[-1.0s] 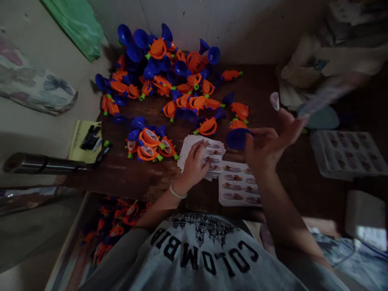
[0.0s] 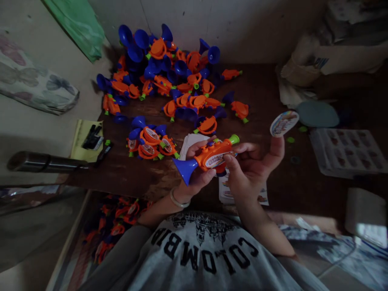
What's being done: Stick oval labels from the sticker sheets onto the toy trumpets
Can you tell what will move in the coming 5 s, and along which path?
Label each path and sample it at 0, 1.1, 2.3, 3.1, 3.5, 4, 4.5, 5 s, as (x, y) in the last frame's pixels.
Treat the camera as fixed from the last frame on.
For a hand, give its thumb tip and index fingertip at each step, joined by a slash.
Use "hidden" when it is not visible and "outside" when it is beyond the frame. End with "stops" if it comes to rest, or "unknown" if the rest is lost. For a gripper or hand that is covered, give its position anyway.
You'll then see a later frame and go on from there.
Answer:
orange and blue toy trumpet: (210, 156) (214, 153) (210, 147) (209, 154) (208, 153) (209, 151) (208, 151) (143, 134)
large oval label: (284, 123) (319, 123) hidden (211, 159) (209, 158) (209, 158) (211, 159) (175, 153)
left hand: (215, 172)/(207, 145) (215, 164)/(207, 146) (222, 172)/(208, 141) (209, 170)/(203, 137) (208, 166)/(205, 136) (207, 164)/(202, 141) (211, 169)/(206, 147) (158, 146)/(143, 125)

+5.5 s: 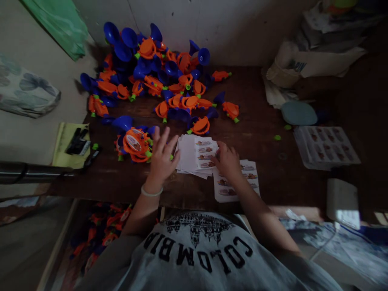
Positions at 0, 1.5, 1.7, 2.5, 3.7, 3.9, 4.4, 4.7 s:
orange and blue toy trumpet: (230, 110) (230, 110) (230, 110) (230, 110) (230, 110) (230, 110) (232, 108) (233, 126)
partly used sticker sheet: (197, 154) (199, 164) (204, 164) (207, 171) (206, 174) (199, 156) (188, 144) (188, 144)
small oval label: hidden hidden hidden hidden hidden hidden (247, 98) (253, 110)
large oval label: hidden hidden hidden hidden hidden (237, 130) (257, 89) (289, 107)
left hand: (182, 152)/(178, 136) (201, 143)/(205, 133) (204, 147)/(207, 135) (207, 153)/(207, 141) (200, 141)/(200, 131) (202, 134)/(206, 131) (212, 143)/(215, 143) (216, 149)/(214, 134)
right hand: (214, 156)/(215, 142) (210, 150)/(209, 147) (211, 154)/(209, 149) (213, 166)/(206, 167) (214, 180)/(205, 181) (228, 152)/(231, 144) (236, 110)/(247, 97) (251, 133)/(288, 103)

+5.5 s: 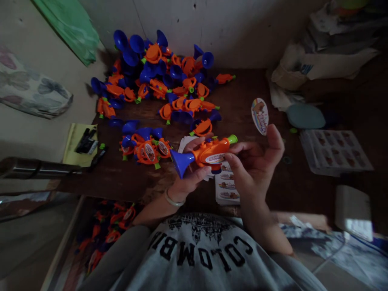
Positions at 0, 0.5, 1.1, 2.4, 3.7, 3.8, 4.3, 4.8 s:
orange and blue toy trumpet: (210, 154) (209, 155) (209, 154) (214, 152) (210, 153) (210, 154) (144, 142) (124, 134)
large oval label: (260, 116) (253, 116) (251, 117) (228, 132) (212, 160) (211, 160) (141, 144) (123, 132)
left hand: (212, 168)/(206, 144) (213, 169)/(208, 145) (211, 164)/(207, 146) (221, 175)/(210, 144) (209, 166)/(204, 149) (207, 167)/(202, 149) (126, 145)/(125, 138) (119, 134)/(122, 134)
right hand: (222, 155)/(266, 125) (221, 156)/(261, 126) (221, 155)/(258, 126) (209, 177)/(242, 154) (220, 154)/(226, 152) (219, 154)/(224, 153) (210, 145)/(218, 130) (149, 154)/(162, 129)

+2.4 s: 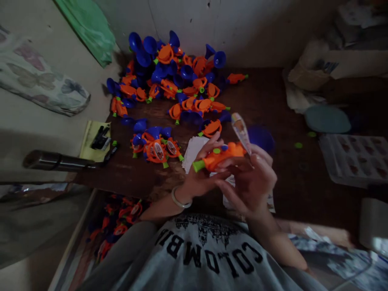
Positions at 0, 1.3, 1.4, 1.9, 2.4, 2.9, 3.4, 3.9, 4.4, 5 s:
orange and blue toy trumpet: (156, 150) (156, 150) (156, 150) (156, 150) (156, 150) (148, 178) hidden hidden hidden hidden
orange and blue toy trumpet: (226, 154) (221, 155) (221, 155) (153, 140) (134, 133) (117, 161) hidden hidden hidden hidden
bunch of labelled toy trumpets: (154, 143) (154, 143) (154, 143) (154, 143) (154, 145) (143, 167) hidden hidden hidden hidden
partly used sticker sheet: (195, 151) (195, 151) (195, 151) (195, 151) (195, 151) (195, 151) (195, 151) (195, 151) (200, 166) (203, 163)
large oval label: (159, 150) (159, 150) (159, 150) (159, 150) (159, 150) (148, 178) hidden hidden hidden hidden
large oval label: (241, 133) (222, 162) (222, 162) (151, 142) (134, 130) (117, 159) hidden hidden hidden hidden
left hand: (231, 178)/(221, 146) (219, 168)/(214, 150) (218, 169)/(213, 150) (137, 143)/(137, 136) (130, 133)/(133, 132) (115, 163)/(121, 158) unknown
right hand: (219, 179)/(258, 158) (231, 156)/(238, 155) (230, 156)/(236, 155) (221, 147)/(229, 131) (158, 153)/(171, 128) (147, 179)/(157, 148) (131, 226)/(121, 199) (213, 176)/(208, 157) (216, 170)/(211, 165) (215, 159)/(216, 151)

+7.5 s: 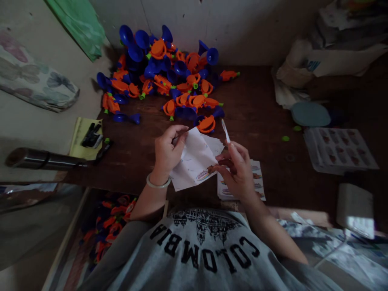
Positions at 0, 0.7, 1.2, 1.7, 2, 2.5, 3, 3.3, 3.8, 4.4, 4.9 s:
orange and blue toy trumpet: (206, 124) (206, 124) (206, 124) (206, 124) (231, 120) (240, 127) (214, 138) (199, 144) (205, 149) stops
orange and blue toy trumpet: (211, 103) (211, 103) (211, 103) (211, 103) (216, 105) (252, 98) (253, 110) stops
orange and blue toy trumpet: (197, 101) (197, 101) (197, 101) (197, 101) (205, 107) (222, 100) stops
partly used sticker sheet: (194, 160) (196, 158) (195, 151) (201, 151) stops
small oval label: (204, 174) (209, 169) (219, 123) (225, 95) (251, 70) (257, 78) (231, 116) (211, 146) (207, 153) stops
large oval label: (226, 131) (221, 140) (239, 142) (232, 85) (271, 55) (283, 54) (264, 83) (249, 106) (245, 111) (246, 111) (250, 106)
left hand: (186, 133)/(186, 130) (192, 132)/(193, 128) (197, 131)/(199, 131) (214, 164)/(214, 151) (211, 154)/(209, 141) (209, 150)/(208, 142) unknown
right hand: (217, 165)/(232, 145) (217, 165)/(226, 146) (226, 161)/(237, 145) (220, 111)/(232, 85) (241, 106)/(255, 73) (259, 102)/(287, 57) unknown

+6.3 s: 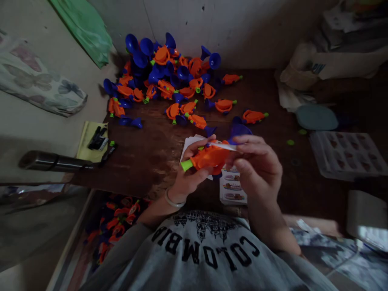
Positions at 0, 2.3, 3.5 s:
full sticker sheet: (234, 185) (242, 183) (221, 161)
left hand: (211, 169)/(205, 142) (120, 173)/(122, 167) (209, 175)/(210, 157)
right hand: (231, 163)/(234, 151) (240, 195)/(237, 198) (231, 174)/(233, 157)

